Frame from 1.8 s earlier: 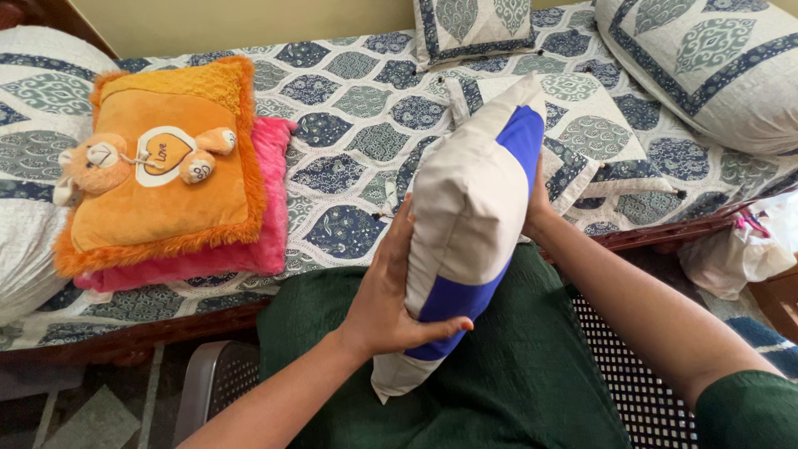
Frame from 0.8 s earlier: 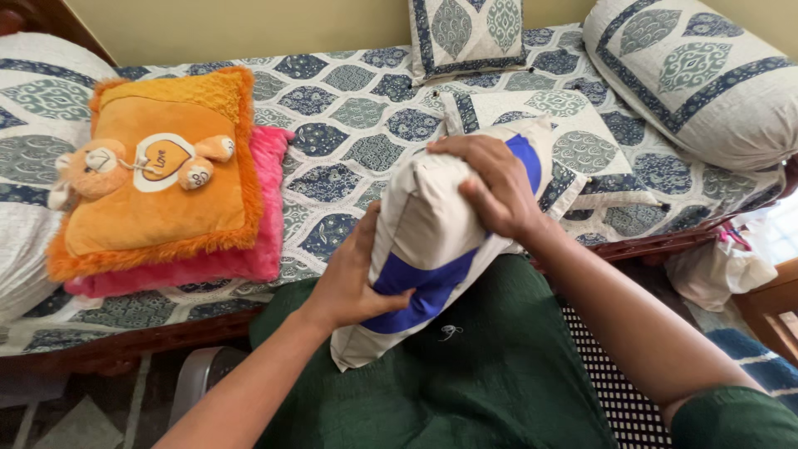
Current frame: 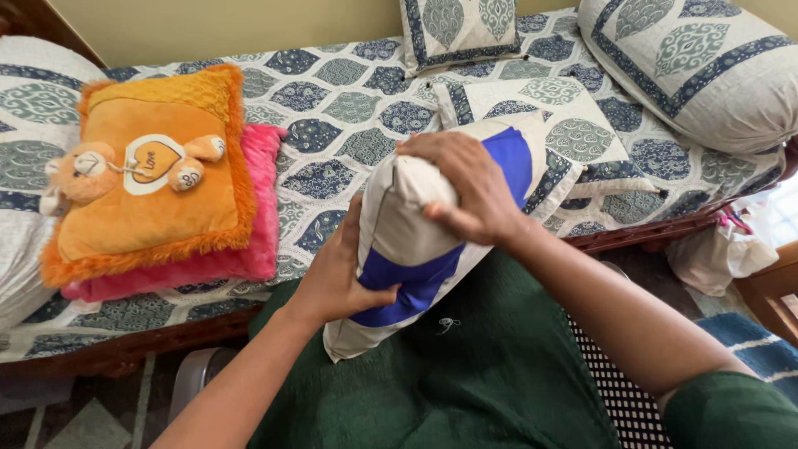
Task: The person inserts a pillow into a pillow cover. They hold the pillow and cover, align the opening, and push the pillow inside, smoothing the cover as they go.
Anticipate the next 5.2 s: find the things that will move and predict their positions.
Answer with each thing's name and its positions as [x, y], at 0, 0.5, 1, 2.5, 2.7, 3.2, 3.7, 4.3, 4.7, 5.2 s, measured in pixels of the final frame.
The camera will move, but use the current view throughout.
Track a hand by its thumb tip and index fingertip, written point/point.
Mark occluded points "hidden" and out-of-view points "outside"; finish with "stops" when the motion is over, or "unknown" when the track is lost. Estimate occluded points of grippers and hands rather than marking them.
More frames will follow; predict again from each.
blue and white checkered pillow: [430, 237] [403, 217] [376, 216] [395, 204] [399, 201] [394, 208] [384, 212] [393, 198] [388, 181] [392, 206]
left hand: [395, 296]/[356, 191] [365, 273]/[311, 180] [340, 250]/[304, 178] [351, 254]/[293, 173] [340, 243]/[299, 185] [302, 218]/[294, 193] [349, 247]/[337, 227] [336, 244]/[319, 211] [314, 225]/[290, 188] [316, 213]/[293, 183]
right hand: [427, 213]/[410, 153] [512, 142]/[497, 152] [564, 110]/[524, 110] [537, 145]/[487, 142] [536, 162]/[519, 121] [525, 156]/[503, 135] [442, 220]/[462, 192] [470, 208]/[475, 185] [490, 176]/[503, 128] [461, 184]/[474, 148]

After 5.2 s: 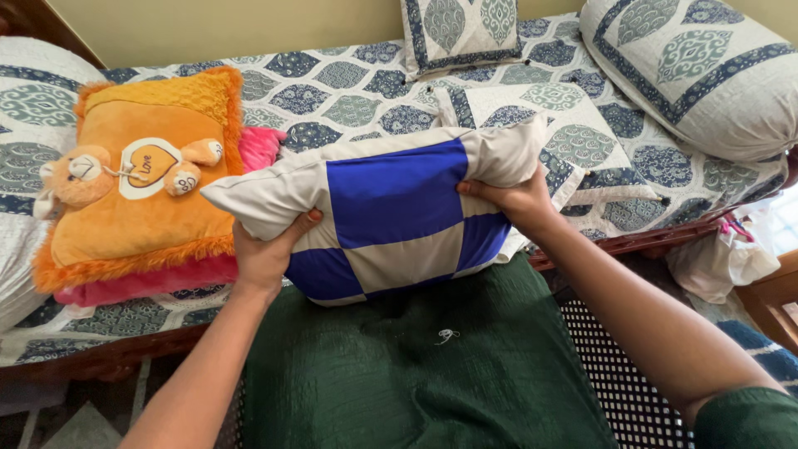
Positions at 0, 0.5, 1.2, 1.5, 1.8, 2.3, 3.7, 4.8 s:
blue and white checkered pillow: [393, 210] [368, 214] [379, 234] [375, 231] [382, 204] [398, 258] [391, 263] [384, 263]
leaf-print pillow cover with white back: [555, 181] [555, 181] [555, 181] [555, 181] [555, 181] [555, 181] [555, 181] [517, 145]
left hand: [316, 216]/[294, 185] [326, 275]/[325, 235] [316, 241]/[294, 237] [318, 234]/[323, 247] [363, 260]/[375, 268] [388, 340]/[408, 336] [321, 242]/[297, 230] [324, 248]/[303, 231]
right hand: [462, 188]/[476, 152] [473, 235]/[462, 217] [443, 219]/[459, 217] [446, 219]/[462, 210] [496, 151]/[507, 135] [455, 204]/[495, 177] [515, 200]/[564, 174] [669, 26]/[689, 6]

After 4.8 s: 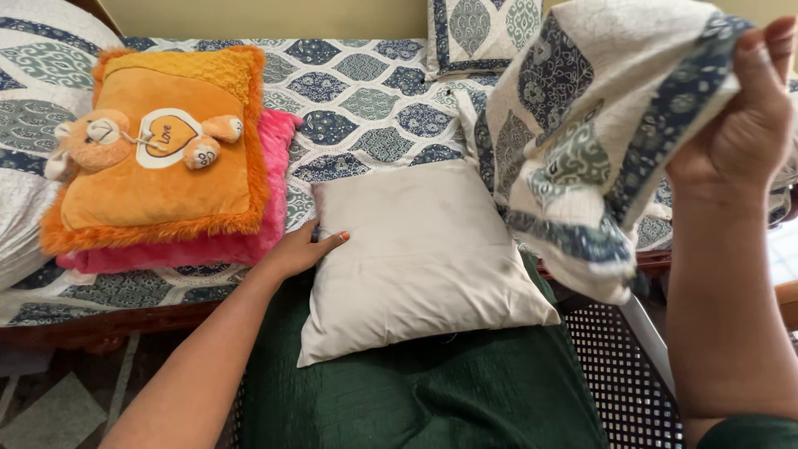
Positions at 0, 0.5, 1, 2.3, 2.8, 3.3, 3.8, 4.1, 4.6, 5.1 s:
blue and white checkered pillow: [414, 258] [414, 277] [410, 273] [444, 272] [444, 272] [444, 272] [444, 272] [444, 272] [444, 272] [438, 254]
leaf-print pillow cover with white back: [598, 150] hidden hidden [413, 200] [416, 198] [409, 190] [520, 133] [447, 144] [405, 93] [409, 153]
left hand: [346, 239]/[324, 220] [364, 247]/[348, 207] [315, 208]/[334, 218] [324, 213]/[289, 201] [348, 257]/[343, 255] [331, 217]/[336, 224] [295, 186]/[326, 182] [306, 113]/[319, 130] [313, 162]/[312, 172] [376, 211]/[342, 208]

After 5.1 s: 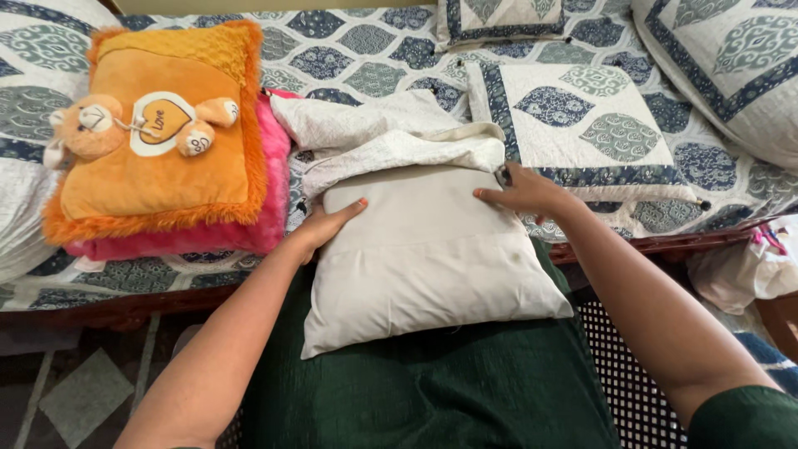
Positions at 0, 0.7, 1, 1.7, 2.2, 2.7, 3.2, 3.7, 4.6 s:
blue and white checkered pillow: [424, 256] [488, 308] [530, 306] [446, 307] [438, 298] [433, 290] [422, 284] [412, 305] [441, 280]
leaf-print pillow cover with white back: [387, 137] [387, 137] [387, 137] [387, 137] [373, 144] [370, 142] [381, 136] [383, 147] [365, 145]
left hand: [365, 204]/[333, 199] [377, 304]/[345, 331] [376, 293]/[357, 316] [339, 231]/[305, 231] [340, 211]/[336, 203] [332, 203]/[328, 188] [327, 163]/[311, 133] [320, 184]/[320, 137] [299, 222]/[312, 178]
right hand: [477, 197]/[508, 172] [516, 239]/[516, 175] [564, 240]/[549, 161] [458, 239]/[485, 190] [450, 223]/[472, 174] [454, 208]/[455, 172] [448, 207]/[437, 187] [443, 213]/[443, 209] [520, 163]/[515, 161]

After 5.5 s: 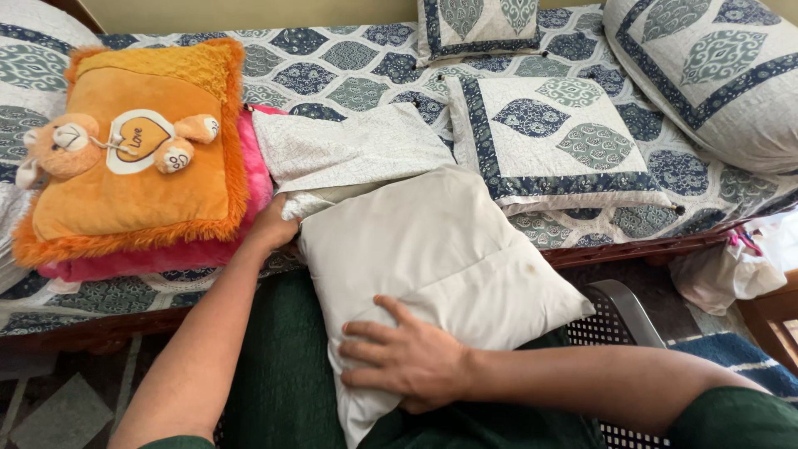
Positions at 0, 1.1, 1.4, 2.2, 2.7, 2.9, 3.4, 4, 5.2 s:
blue and white checkered pillow: [430, 281] [424, 257] [426, 249] [425, 271] [419, 274] [416, 262] [415, 260] [418, 269] [413, 282]
leaf-print pillow cover with white back: [352, 152] [354, 142] [349, 138] [342, 151] [345, 150] [341, 147] [341, 147] [365, 146] [370, 153]
left hand: [300, 218]/[285, 192] [308, 208]/[298, 174] [312, 233]/[306, 185] [362, 225]/[349, 199] [397, 179]/[389, 160] [407, 158]/[409, 143] [430, 145]/[433, 139] [458, 155]/[464, 152] [386, 194]/[379, 182]
right hand: [403, 401]/[344, 381] [410, 334]/[381, 319] [401, 329]/[370, 309] [448, 190]/[468, 171] [437, 206]/[457, 168] [432, 211]/[445, 168] [425, 218]/[426, 168] [423, 213]/[427, 182] [426, 207]/[433, 182]

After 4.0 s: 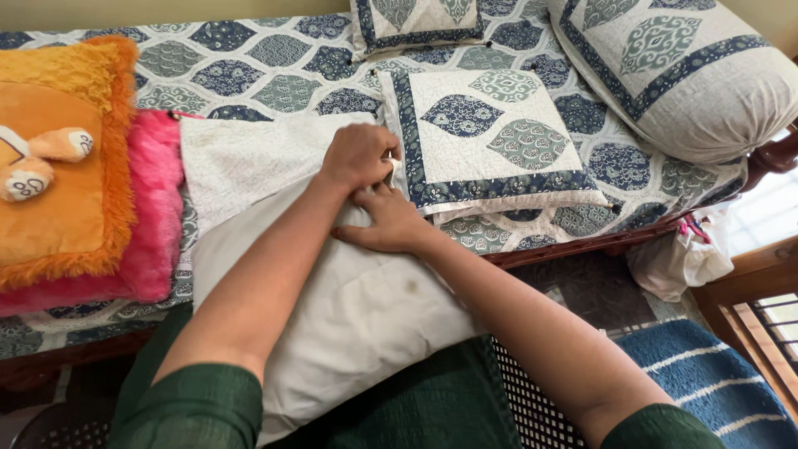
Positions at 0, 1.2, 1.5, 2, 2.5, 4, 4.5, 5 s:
blue and white checkered pillow: [337, 299] [337, 310] [337, 307] [332, 325] [322, 326] [327, 318] [326, 317] [326, 327]
leaf-print pillow cover with white back: [268, 160] [269, 169] [269, 173] [269, 176] [281, 172] [266, 172] [272, 170] [269, 177]
left hand: [384, 162]/[391, 159] [299, 213]/[291, 200] [287, 206]/[283, 203] [267, 230]/[254, 228] [188, 260]/[181, 262] [211, 256]/[208, 267] [212, 262]/[198, 252] [212, 278]/[207, 283]
right hand: [337, 235]/[347, 196] [345, 225]/[356, 195] [341, 221]/[382, 186] [327, 240]/[344, 204] [308, 273]/[310, 242] [283, 425]/[216, 329] [264, 404]/[239, 320] [258, 395]/[236, 316]

